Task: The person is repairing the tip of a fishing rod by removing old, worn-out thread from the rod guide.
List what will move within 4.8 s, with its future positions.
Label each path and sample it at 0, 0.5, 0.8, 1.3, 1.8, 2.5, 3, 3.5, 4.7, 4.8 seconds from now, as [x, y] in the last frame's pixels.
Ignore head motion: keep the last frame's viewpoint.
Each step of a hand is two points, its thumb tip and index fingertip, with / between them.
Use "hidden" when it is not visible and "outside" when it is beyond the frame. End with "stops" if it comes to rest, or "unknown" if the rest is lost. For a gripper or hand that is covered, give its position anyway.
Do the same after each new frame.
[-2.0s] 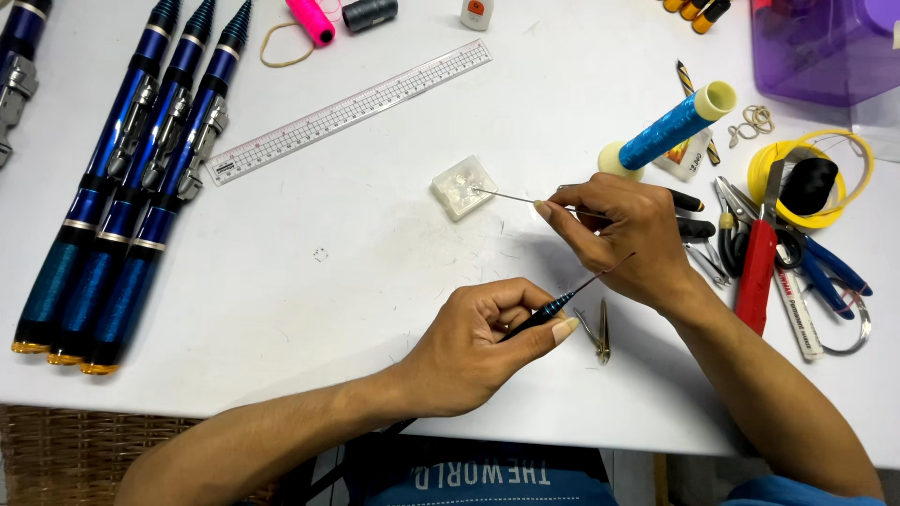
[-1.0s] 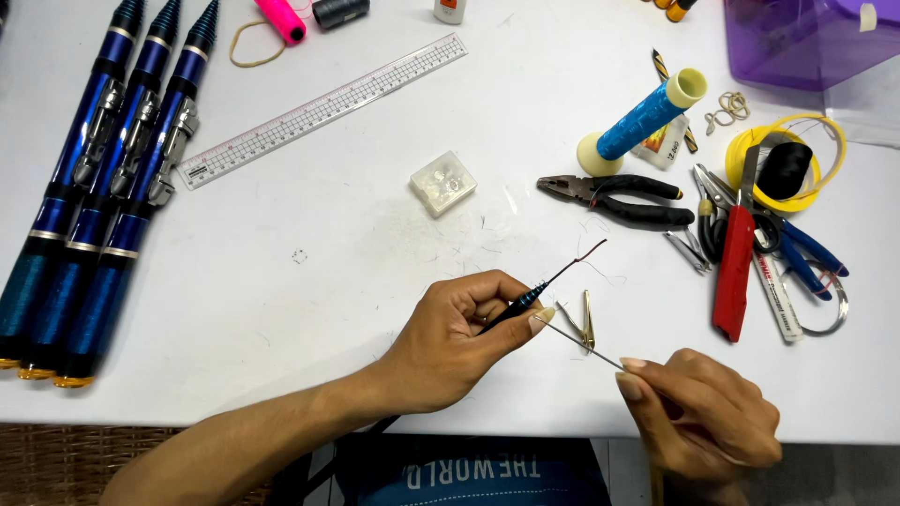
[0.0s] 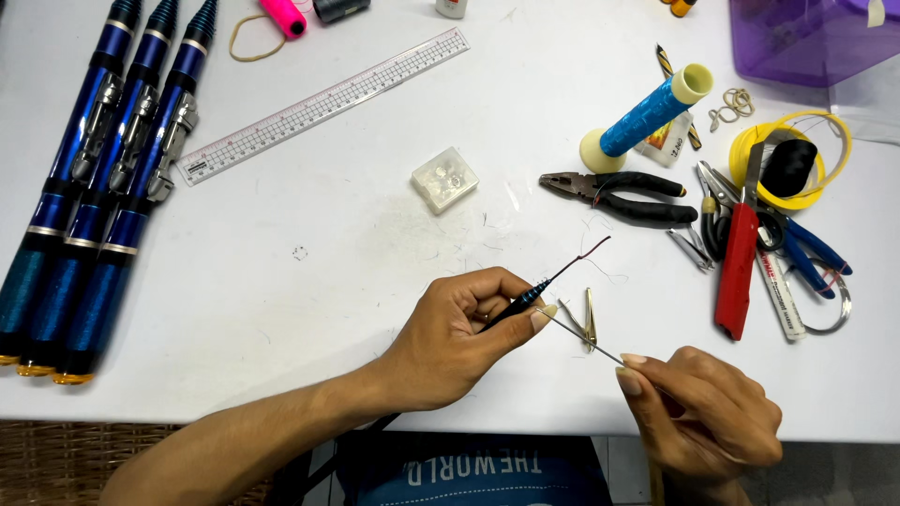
long thin metal needle: [607, 356] [653, 353] [751, 254] [566, 188] [522, 211] [524, 208] [532, 207] [526, 209] [547, 210] [576, 219]
right hand: [626, 364]/[638, 358] [677, 365]/[684, 355] [770, 276]/[768, 271] [583, 196]/[588, 194] [528, 212]/[531, 212] [532, 213]/[537, 210] [541, 211]/[541, 211] [532, 209]/[536, 210] [556, 212]/[562, 214] [588, 223]/[593, 225]

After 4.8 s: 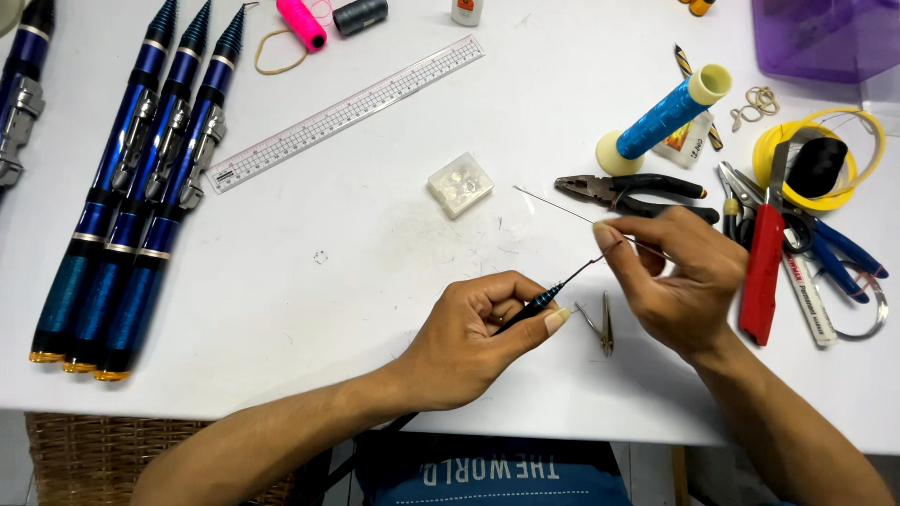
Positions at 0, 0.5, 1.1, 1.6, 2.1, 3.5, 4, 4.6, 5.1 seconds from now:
long thin metal needle: [591, 222] [682, 360] [615, 358] [619, 360] hidden [531, 206] [617, 224] [712, 233] [695, 280]
right hand: [602, 226]/[608, 228] [709, 375]/[720, 369] [634, 374]/[648, 366] [638, 375]/[651, 369] [763, 323]/[759, 332] [535, 203]/[540, 208] [632, 227]/[634, 233] [743, 251]/[745, 245] [732, 298]/[741, 294]

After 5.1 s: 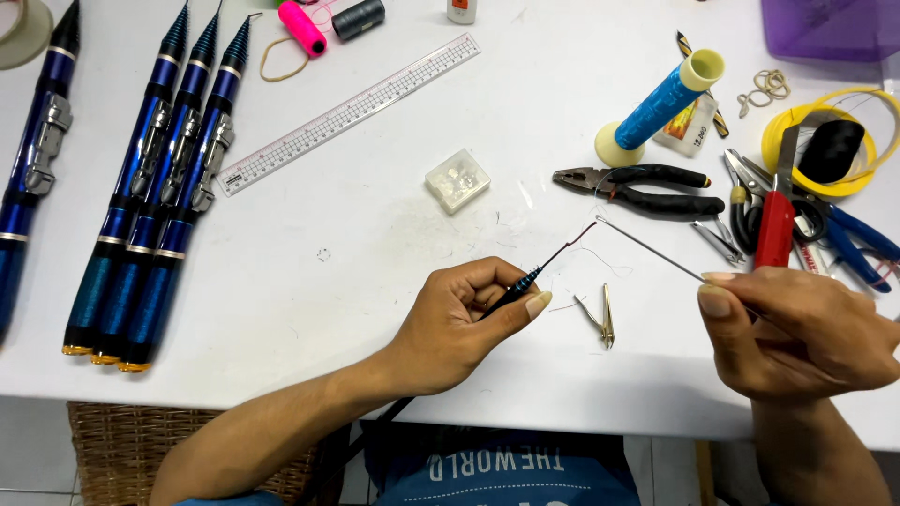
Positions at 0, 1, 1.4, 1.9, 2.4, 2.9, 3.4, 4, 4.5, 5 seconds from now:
black telescopic rod section with blue tip: [495, 308] [498, 313] [518, 312] [502, 326] [498, 328] [499, 326] [500, 326] [500, 329] [496, 326] [492, 326]
long thin metal needle: [679, 267] [677, 293] [680, 305] [664, 332] [655, 331] [649, 329] [650, 328] [653, 329] [742, 205] [674, 236]
left hand: [542, 298]/[536, 310] [548, 308]/[540, 289] [541, 315]/[547, 278] [548, 323]/[529, 256] [544, 314]/[529, 257] [545, 315]/[528, 255] [545, 315]/[528, 255] [546, 314]/[529, 254] [541, 312]/[525, 254] [539, 310]/[524, 253]
right hand: [715, 283]/[727, 280] [698, 309]/[715, 297] [711, 318]/[725, 305] [697, 334]/[708, 337] [684, 339]/[698, 333] [675, 333]/[691, 329] [672, 331]/[692, 329] [680, 332]/[694, 332] [760, 230]/[764, 238] [675, 246]/[685, 261]

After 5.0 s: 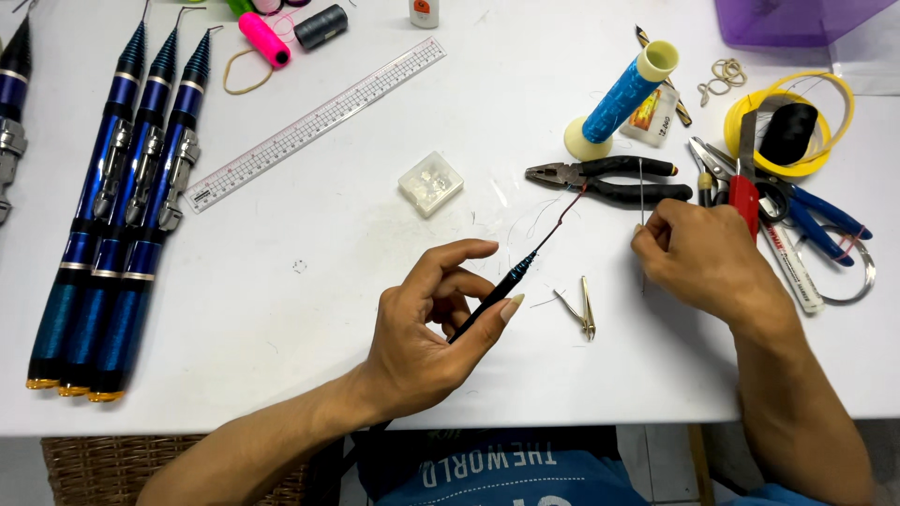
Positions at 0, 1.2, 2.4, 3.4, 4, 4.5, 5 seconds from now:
black telescopic rod section with blue tip: [465, 325] [478, 318] [484, 309] stops
gold and silver nail clipper: [584, 309] [584, 309] [584, 309] [609, 288] [591, 308] [583, 311] [559, 313]
left hand: [511, 305]/[493, 249] [518, 300]/[495, 248] [514, 293]/[509, 252] [529, 308]/[527, 262] [528, 309]/[536, 265] [525, 306]/[532, 303] [524, 316]/[529, 317]

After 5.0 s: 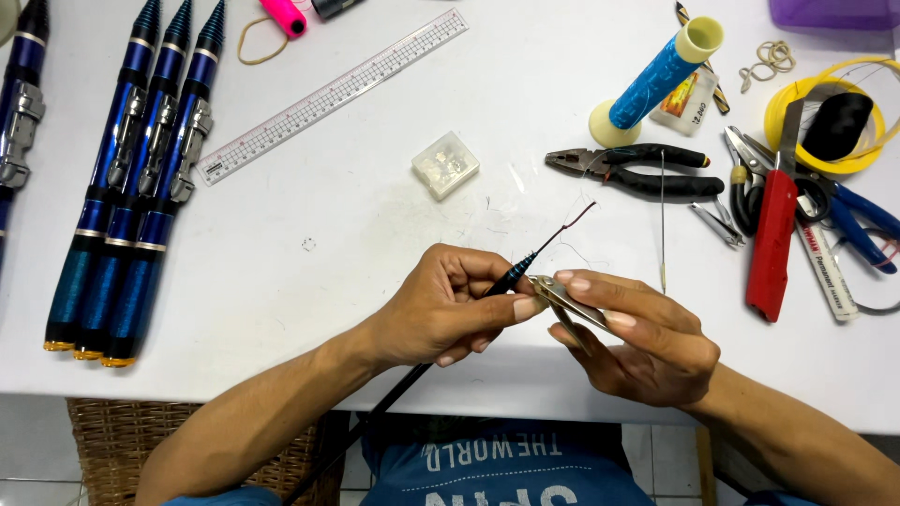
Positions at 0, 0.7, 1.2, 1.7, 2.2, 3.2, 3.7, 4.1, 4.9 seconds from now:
black telescopic rod section with blue tip: [488, 295] [489, 297] [490, 298] [491, 300] [492, 299] [482, 297] [476, 308] [465, 297] [466, 292]
gold and silver nail clipper: [570, 305] [563, 308] [560, 310] [558, 311] [557, 311] [584, 279] [575, 292] [563, 310] [563, 310]
left hand: [532, 306]/[537, 307] [528, 316]/[535, 312] [529, 316]/[539, 311] [530, 317]/[539, 312] [529, 317]/[539, 312] [530, 306]/[535, 309] [529, 315]/[533, 319] [513, 305]/[523, 301] [509, 299]/[518, 298]
right hand: [558, 330]/[615, 317] [555, 339]/[600, 330] [554, 339]/[594, 329] [555, 338]/[592, 329] [555, 337]/[591, 328] [568, 267]/[591, 260] [552, 329]/[529, 282] [547, 314]/[542, 303] [541, 327]/[542, 326]

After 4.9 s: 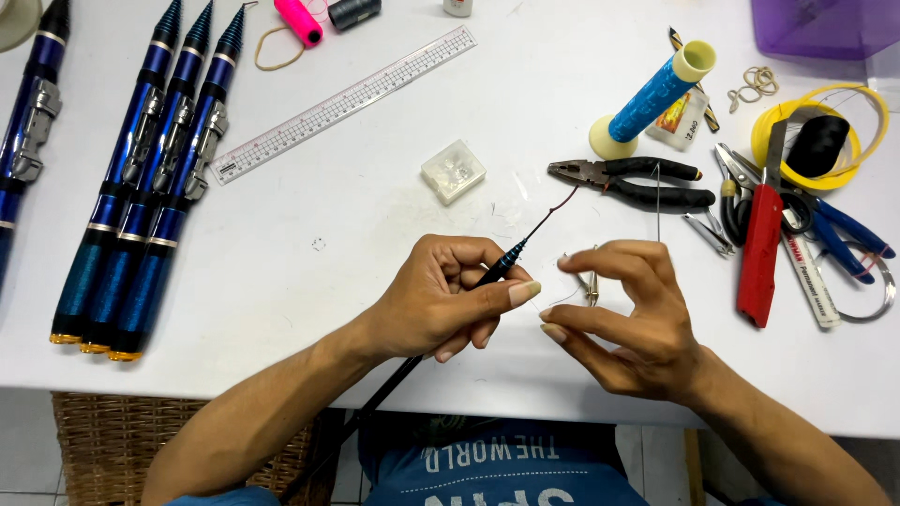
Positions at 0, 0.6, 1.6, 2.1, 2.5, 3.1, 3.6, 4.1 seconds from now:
black telescopic rod section with blue tip: [481, 285] [483, 290] [455, 367] [537, 335] [561, 321] [510, 355] [510, 347] [490, 355]
left hand: [523, 291]/[530, 292] [526, 296]/[529, 302] [510, 218]/[523, 258] [433, 361]/[463, 360] [463, 425]/[464, 401] [520, 365]/[538, 310] [522, 356]/[533, 303] [522, 348]/[524, 297]
right hand: [550, 321]/[551, 320] [555, 328]/[542, 280] [535, 336]/[516, 337] [727, 232]/[710, 225] [788, 174]/[764, 175] [579, 328]/[568, 318] [603, 296]/[592, 300] [558, 327]/[549, 319]

